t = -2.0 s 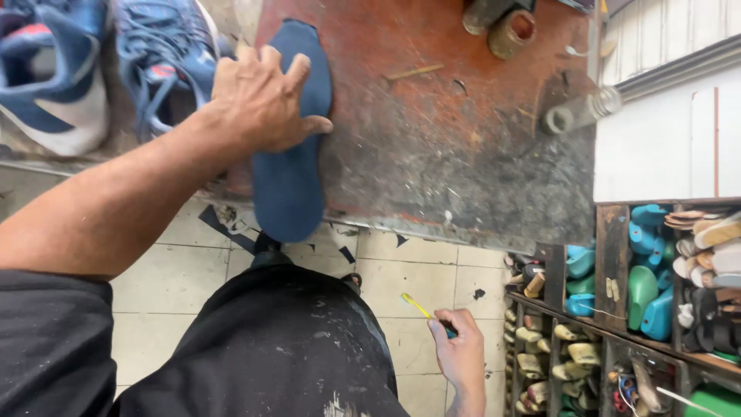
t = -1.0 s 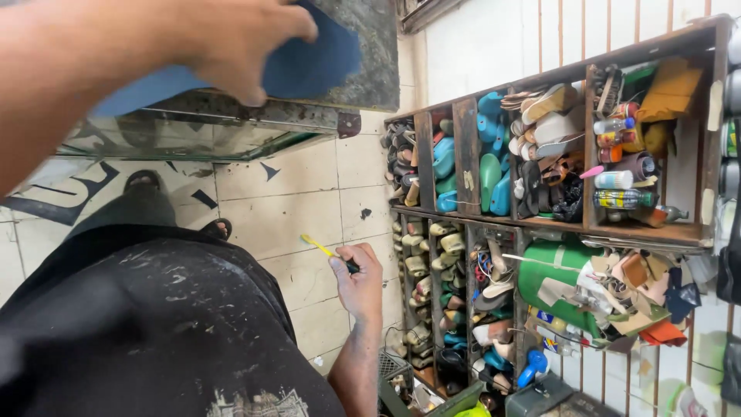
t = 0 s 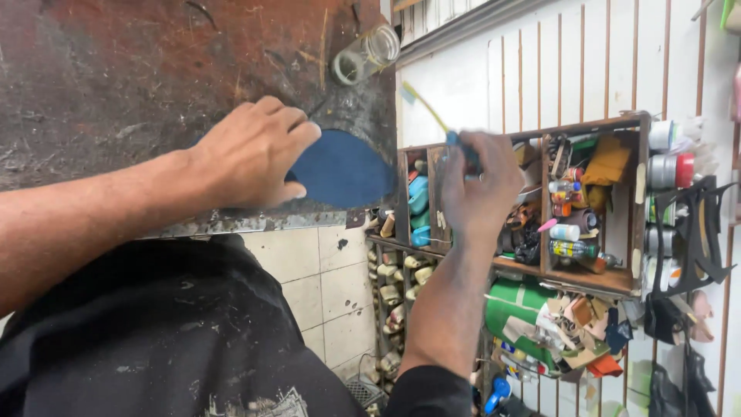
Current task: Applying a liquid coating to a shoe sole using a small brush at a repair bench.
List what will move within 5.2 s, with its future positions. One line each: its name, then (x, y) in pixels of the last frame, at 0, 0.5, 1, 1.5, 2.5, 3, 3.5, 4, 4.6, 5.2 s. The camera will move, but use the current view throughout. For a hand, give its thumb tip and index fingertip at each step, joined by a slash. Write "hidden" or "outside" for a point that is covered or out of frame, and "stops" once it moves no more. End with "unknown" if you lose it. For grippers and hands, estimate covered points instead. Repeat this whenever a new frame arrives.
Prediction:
yellow toothbrush with blue grip: (442, 125) (394, 41) (406, 50) (428, 113) (384, 212) (401, 210) (401, 187) (404, 184) (401, 207) (350, 185)
left hand: (299, 190)/(303, 140) (362, 90)/(361, 24) (357, 85)/(350, 29) (362, 101)/(350, 29) (249, 220)/(249, 153) (249, 219)/(247, 156) (250, 217)/(248, 154) (248, 216)/(246, 155) (254, 214)/(253, 155) (254, 213)/(253, 155)
right hand: (451, 146)/(452, 139) (411, 35)/(399, 32) (429, 53)/(428, 62) (433, 141)/(432, 125) (386, 221)/(387, 218) (407, 220)/(404, 218) (404, 196)/(403, 192) (406, 196)/(404, 191) (405, 219)/(404, 212) (350, 194)/(352, 196)

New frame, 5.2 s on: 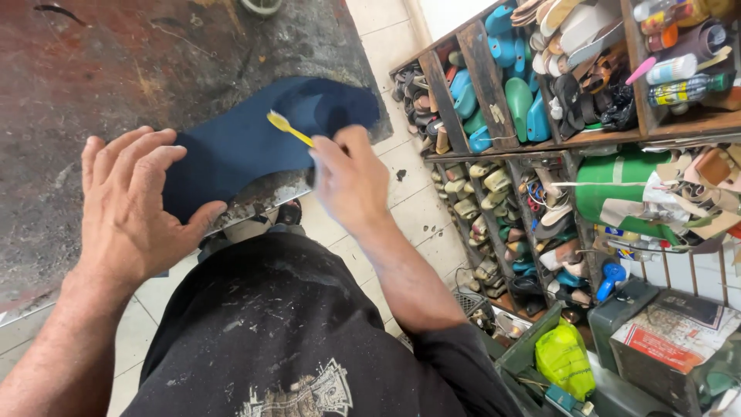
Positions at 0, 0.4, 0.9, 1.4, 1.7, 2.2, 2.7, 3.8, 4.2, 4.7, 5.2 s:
blue shoe sole: (264, 136) (262, 134) (263, 136) (265, 137) (263, 140) (264, 138) (262, 141) (258, 143) (259, 140) (245, 142) (238, 141)
yellow toothbrush with blue grip: (307, 140) (314, 150) (379, 138) (385, 116) (381, 141) (391, 133) (419, 64) outside (318, 30) (296, 132) (304, 145)
left hand: (218, 209)/(178, 155) (217, 207)/(176, 156) (219, 209)/(180, 157) (220, 214)/(184, 158) (218, 212)/(180, 159) (219, 209)/(182, 157) (217, 214)/(177, 156) (219, 212)/(174, 154) (215, 212)/(176, 153) (184, 228)/(144, 171) (176, 221)/(136, 173)
right hand: (313, 150)/(313, 152) (327, 162)/(321, 165) (388, 151)/(388, 152) (394, 127)/(392, 130) (391, 154)/(393, 162) (400, 145)/(397, 141) (421, 89)/(423, 61) outside (354, 50)/(365, 73) (307, 143)/(306, 139) (314, 158)/(312, 150)

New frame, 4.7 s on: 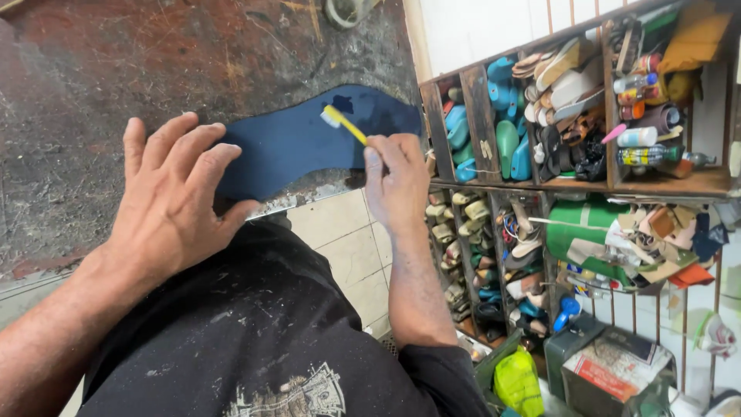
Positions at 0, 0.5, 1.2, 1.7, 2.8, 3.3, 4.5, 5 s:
blue shoe sole: (310, 139) (303, 135) (314, 144) (311, 141) (313, 134) (311, 135) (290, 142) (294, 141)
yellow toothbrush with blue grip: (361, 138) (362, 150) (358, 128) (376, 181) (385, 170) (391, 149) outside outside
left hand: (251, 209)/(231, 150) (245, 201)/(222, 150) (252, 204)/(224, 150) (248, 200)/(221, 153) (247, 200)/(219, 159) (243, 203)/(220, 157) (241, 204)/(210, 158) (239, 205)/(210, 159)
right hand: (371, 149)/(368, 145) (369, 163)/(369, 156) (362, 140)/(360, 143) (386, 200)/(382, 187) (391, 189)/(387, 179) (399, 169)/(396, 162) outside outside

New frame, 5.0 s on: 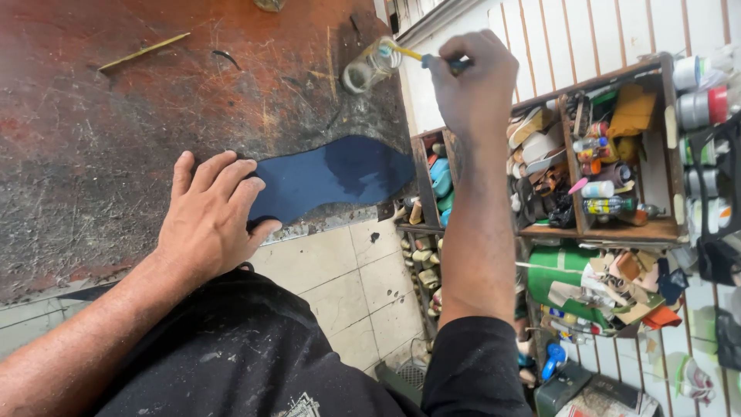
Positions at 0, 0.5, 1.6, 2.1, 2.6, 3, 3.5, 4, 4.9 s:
yellow toothbrush with blue grip: (420, 58) (382, 215) (368, 219) (397, 217) (420, 190) (420, 193) (394, 167) (377, 181) (392, 208)
right hand: (432, 56)/(439, 60) (395, 233)/(397, 221) (367, 237)/(369, 229) (399, 231)/(399, 223) (422, 204)/(422, 198) (420, 209)/(422, 201) (395, 181)/(392, 180) (389, 186)/(387, 198) (393, 228)/(394, 212)

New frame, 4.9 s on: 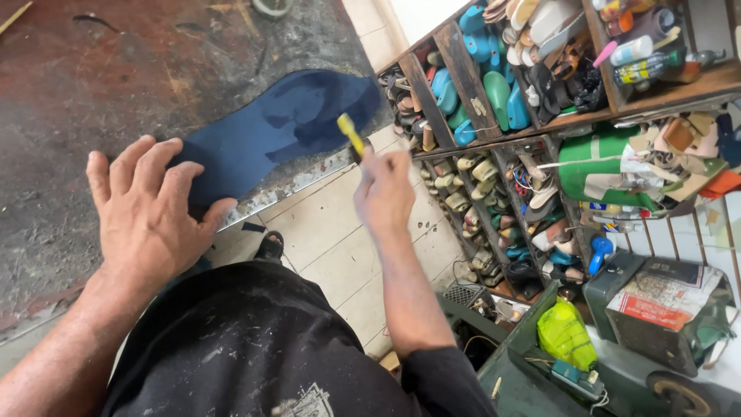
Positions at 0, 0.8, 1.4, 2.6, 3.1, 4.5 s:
blue shoe sole: (276, 125) (263, 132) (254, 135) (261, 140) (254, 139) (254, 139)
yellow toothbrush with blue grip: (359, 146) (291, 155) outside (290, 155) (288, 140) (230, 147)
left hand: (228, 207)/(194, 173) (223, 204)/(187, 171) (219, 207)/(181, 172) (228, 210)/(186, 171) (199, 221)/(164, 186) (146, 208)/(124, 189)
right hand: (367, 169)/(363, 151) (307, 175)/(297, 158) outside (318, 168)/(303, 153) (299, 146)/(297, 145) (244, 155)/(241, 150)

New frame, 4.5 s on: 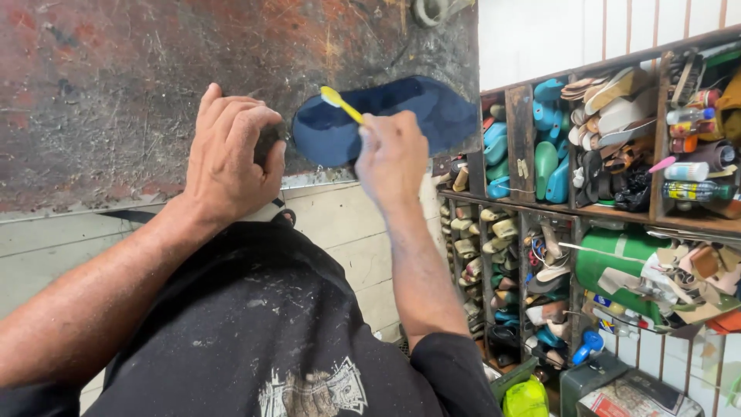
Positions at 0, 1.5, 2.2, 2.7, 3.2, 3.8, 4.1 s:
yellow toothbrush with blue grip: (357, 117) (405, 112) (384, 117) (330, 140) outside outside outside
left hand: (276, 140)/(274, 117) (298, 157)/(291, 130) (289, 152)/(284, 123) (273, 140)/(273, 116) (293, 156)/(283, 130) stops
right hand: (366, 128)/(364, 123) (407, 136)/(409, 131) (396, 132)/(392, 126) (346, 153)/(338, 153) (569, 22)/outside outside outside

